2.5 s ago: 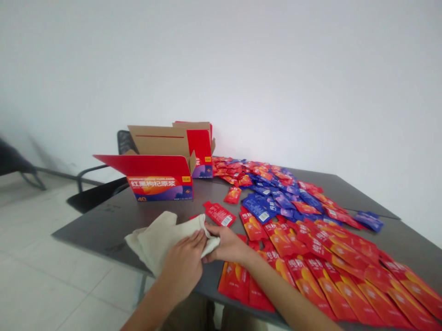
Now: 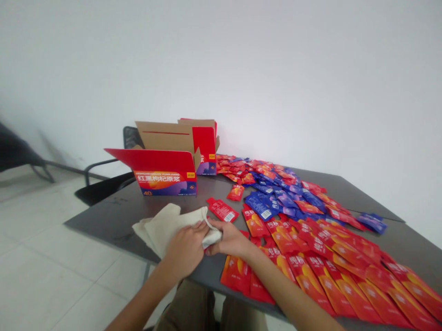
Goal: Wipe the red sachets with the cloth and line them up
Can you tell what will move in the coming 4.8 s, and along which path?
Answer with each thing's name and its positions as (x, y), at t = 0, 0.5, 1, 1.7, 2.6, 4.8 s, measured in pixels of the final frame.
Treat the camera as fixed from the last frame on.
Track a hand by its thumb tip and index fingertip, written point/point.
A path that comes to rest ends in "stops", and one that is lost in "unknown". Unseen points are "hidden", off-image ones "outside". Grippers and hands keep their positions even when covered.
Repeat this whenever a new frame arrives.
white cloth: (170, 230) (166, 221) (168, 227) (166, 221) (171, 232) (141, 216)
left hand: (198, 240)/(210, 228) (197, 235)/(206, 224) (197, 238)/(207, 225) (195, 236)/(205, 223) (198, 242)/(209, 228) (166, 226)/(179, 214)

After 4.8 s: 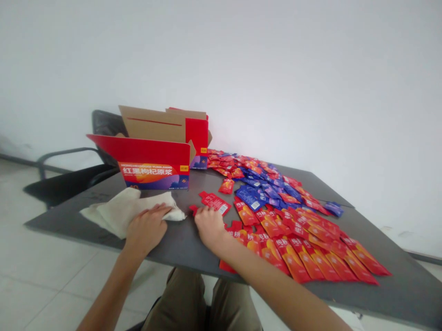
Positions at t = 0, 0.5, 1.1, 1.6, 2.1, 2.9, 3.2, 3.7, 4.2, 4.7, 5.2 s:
white cloth: (130, 210) (129, 212) (131, 210) (133, 209) (133, 210) (133, 210) (140, 214) (162, 217) (164, 217) (161, 212) (160, 212)
red sachet: hidden (270, 203) (287, 238) stops
red sachet: (215, 202) (215, 202) (215, 202) (214, 202) (209, 198) (205, 215) (198, 223) (198, 232) stops
left hand: (159, 219)/(171, 207) (159, 219)/(170, 206) (159, 220)/(171, 207) (158, 220)/(171, 208) (159, 221)/(172, 207) (161, 220)/(173, 208) (164, 222)/(177, 209) (188, 229)/(200, 215) (189, 230)/(202, 217) (188, 226)/(200, 213) (187, 226)/(198, 213)

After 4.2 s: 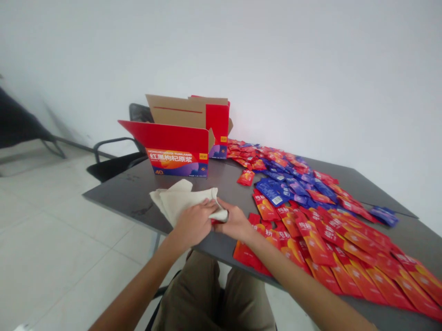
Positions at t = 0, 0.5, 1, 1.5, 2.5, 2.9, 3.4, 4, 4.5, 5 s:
red sachet: (215, 221) (214, 218) (214, 220) (215, 220) (217, 220) (216, 220) (215, 220) (209, 196) (215, 222) (215, 220)

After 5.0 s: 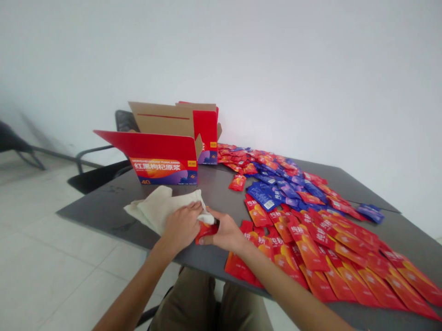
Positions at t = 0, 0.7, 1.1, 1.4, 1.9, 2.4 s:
white cloth: (165, 208) (170, 217) (168, 219) (170, 220) (170, 220) (169, 208)
red sachet: (205, 231) (200, 212) (197, 202) (199, 204) (198, 203) (206, 231)
left hand: (194, 224)/(205, 210) (196, 232)/(210, 218) (195, 233)/(209, 218) (194, 234)/(208, 220) (193, 235)/(210, 220) (193, 228)/(206, 215)

